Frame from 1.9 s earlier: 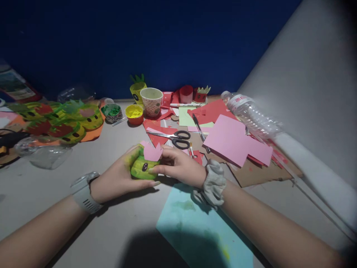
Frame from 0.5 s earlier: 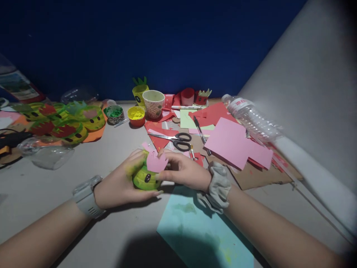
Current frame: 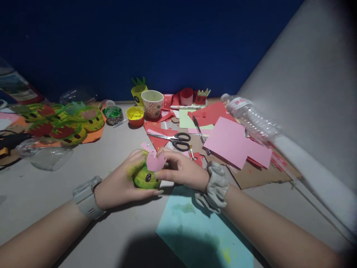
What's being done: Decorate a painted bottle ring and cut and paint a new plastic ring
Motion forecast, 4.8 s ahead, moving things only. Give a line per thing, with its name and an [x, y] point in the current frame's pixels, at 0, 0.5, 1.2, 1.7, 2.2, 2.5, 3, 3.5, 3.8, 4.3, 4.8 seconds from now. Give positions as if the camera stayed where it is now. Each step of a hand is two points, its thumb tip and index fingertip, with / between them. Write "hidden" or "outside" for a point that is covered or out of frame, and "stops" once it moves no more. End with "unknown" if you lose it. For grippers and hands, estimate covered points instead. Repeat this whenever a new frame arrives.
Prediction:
green painted ring with pink paper crown: [147, 175] [150, 174] [148, 172] [151, 170] [154, 168] [153, 164] [153, 167] [151, 165] [152, 166] [150, 171] [152, 169]
black and clear pen: [201, 134] [201, 134] [201, 134] [201, 134] [201, 134] [197, 128] [205, 119] [216, 130] [213, 134] [174, 160] [176, 160]
left hand: [160, 189]/[159, 169] [164, 190]/[162, 165] [150, 162]/[153, 162] [152, 161]/[152, 168] [154, 168]/[160, 159] [160, 181]/[158, 154] [160, 184]/[157, 159] [161, 180]/[157, 158] [160, 182]/[158, 158] [161, 187]/[158, 168] [150, 161]/[152, 167]
right hand: [151, 177]/[156, 172] [147, 171]/[155, 168] [150, 163]/[159, 167] [153, 162]/[161, 166] [177, 133]/[174, 134] [197, 131]/[197, 124] [206, 125]/[197, 116] [221, 112]/[203, 113] [201, 117]/[195, 113] [153, 163]/[160, 162] [155, 161]/[161, 161]

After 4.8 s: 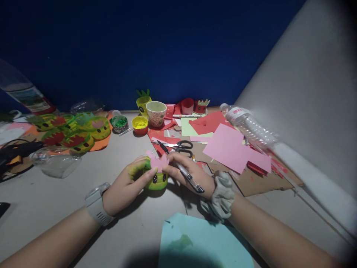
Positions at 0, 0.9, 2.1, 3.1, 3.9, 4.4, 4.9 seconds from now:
left hand: [156, 169]/[157, 175] [158, 172]/[163, 166] [153, 169]/[160, 162] [156, 171]/[162, 166] [155, 170]/[160, 163] stops
right hand: [161, 169]/[166, 168] [159, 173]/[163, 172] [164, 173]/[163, 170] [162, 174]/[154, 172] [164, 171]/[162, 172] stops

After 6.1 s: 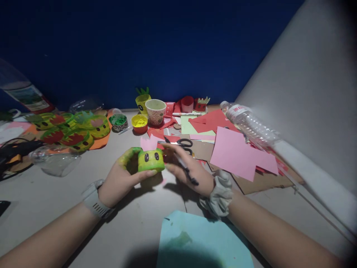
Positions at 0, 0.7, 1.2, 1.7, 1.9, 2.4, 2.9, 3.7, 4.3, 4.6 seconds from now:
green painted ring with pink paper crown: [151, 159] [154, 171] [155, 177] [155, 178] [155, 178] [156, 179] [156, 178] [156, 179] [156, 178] [156, 174]
black and clear pen: [181, 161] [210, 162] [220, 168] [215, 164] [215, 165] [213, 163] [213, 164] [216, 165] [217, 163] [220, 158]
left hand: [157, 170]/[149, 157] [163, 186]/[151, 173] [163, 192]/[148, 182] [165, 194]/[148, 184] [164, 195]/[148, 184] [163, 196]/[150, 183] [163, 194]/[151, 182] [163, 196]/[150, 182] [164, 195]/[154, 178] [162, 193]/[157, 166]
right hand: [165, 165]/[163, 146] [175, 153]/[177, 161] [166, 166]/[178, 174] [164, 167]/[177, 175] [165, 166]/[176, 174] [168, 163]/[177, 174] [165, 166]/[175, 175] [167, 164]/[176, 174] [172, 159]/[179, 170] [186, 145]/[186, 158]

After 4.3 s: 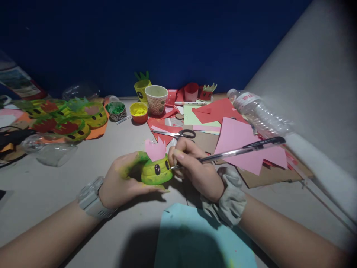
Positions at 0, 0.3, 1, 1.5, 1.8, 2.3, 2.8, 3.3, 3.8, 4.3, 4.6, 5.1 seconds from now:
green painted ring with pink paper crown: [156, 170] [156, 166] [154, 158] [152, 158] [152, 157] [156, 153] [160, 147] [154, 148] [125, 128] [118, 140] [125, 125] [125, 125]
black and clear pen: [226, 154] [230, 149] [204, 193] [200, 193] [200, 192] [201, 192] [197, 188] [182, 192] [191, 187] stops
left hand: [165, 188]/[154, 170] [162, 185]/[157, 157] [153, 170]/[149, 145] [140, 149]/[150, 146] [144, 152]/[150, 148] [149, 159]/[151, 136] [159, 171]/[147, 133] [160, 164]/[139, 129] [136, 139]/[131, 131] [130, 149]/[114, 142] [121, 169]/[102, 160] [140, 169]/[128, 150]
right hand: [175, 150]/[182, 162] [190, 135]/[189, 149] [162, 173]/[160, 144] [161, 170]/[159, 147] [161, 169]/[159, 146] [164, 164]/[163, 141] [169, 156]/[169, 135] [161, 161]/[161, 144] [165, 153]/[165, 133] [171, 151]/[167, 143] [171, 152]/[165, 144] [171, 153]/[165, 146]

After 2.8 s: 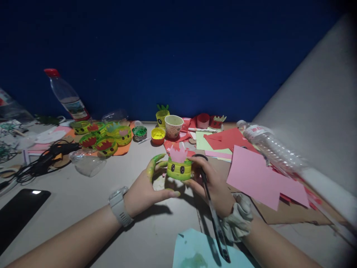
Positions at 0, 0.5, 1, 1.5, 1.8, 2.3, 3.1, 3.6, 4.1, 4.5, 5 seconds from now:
green painted ring with pink paper crown: [179, 168] [174, 168] [151, 149] [140, 157] [145, 145] stops
black and clear pen: [213, 212] [198, 214] [206, 211] [208, 209] [206, 209] [206, 210] [211, 213] [214, 202] [206, 207] [199, 204] [200, 194]
pink paper sheet: [261, 177] [261, 177] [261, 177] [261, 177] [261, 177] [261, 177] [261, 177] [300, 213] outside outside [287, 141]
left hand: [178, 190]/[168, 154] [179, 184]/[160, 150] [159, 159]/[153, 151] [150, 166]/[137, 158] [142, 184]/[127, 174] [159, 186]/[148, 167] [162, 174]/[152, 161] outside outside outside [291, 142]/[284, 145]
right hand: [186, 177]/[187, 158] [179, 181]/[181, 165] [182, 174]/[183, 156] [187, 173]/[184, 165] [187, 173]/[183, 166] [187, 174]/[182, 168] [187, 178]/[181, 173] [187, 174]/[182, 171] [185, 175]/[181, 170] [185, 175]/[181, 168] [187, 159]/[184, 154]

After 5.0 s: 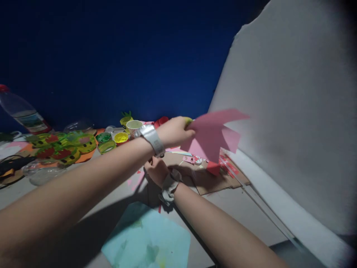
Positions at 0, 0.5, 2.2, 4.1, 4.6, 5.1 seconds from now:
black and clear pen: [149, 183] [150, 175] [178, 160] [163, 156] stops
pink paper sheet: [215, 133] [199, 70] [169, 141] stops
light blue paint-stained paper: [146, 240] [146, 240] [103, 203] [107, 207] stops
cut clear plastic bottle piece: [45, 173] [45, 173] [45, 173] [116, 159] [116, 158] [112, 156]
left hand: [192, 132]/[192, 135] [180, 84]/[180, 84] [65, 216]/[76, 191] [113, 164]/[114, 156] [114, 164]/[115, 157] [107, 160]/[112, 157]
right hand: [141, 156]/[141, 153] [139, 156]/[147, 160] [168, 146]/[162, 147] unknown

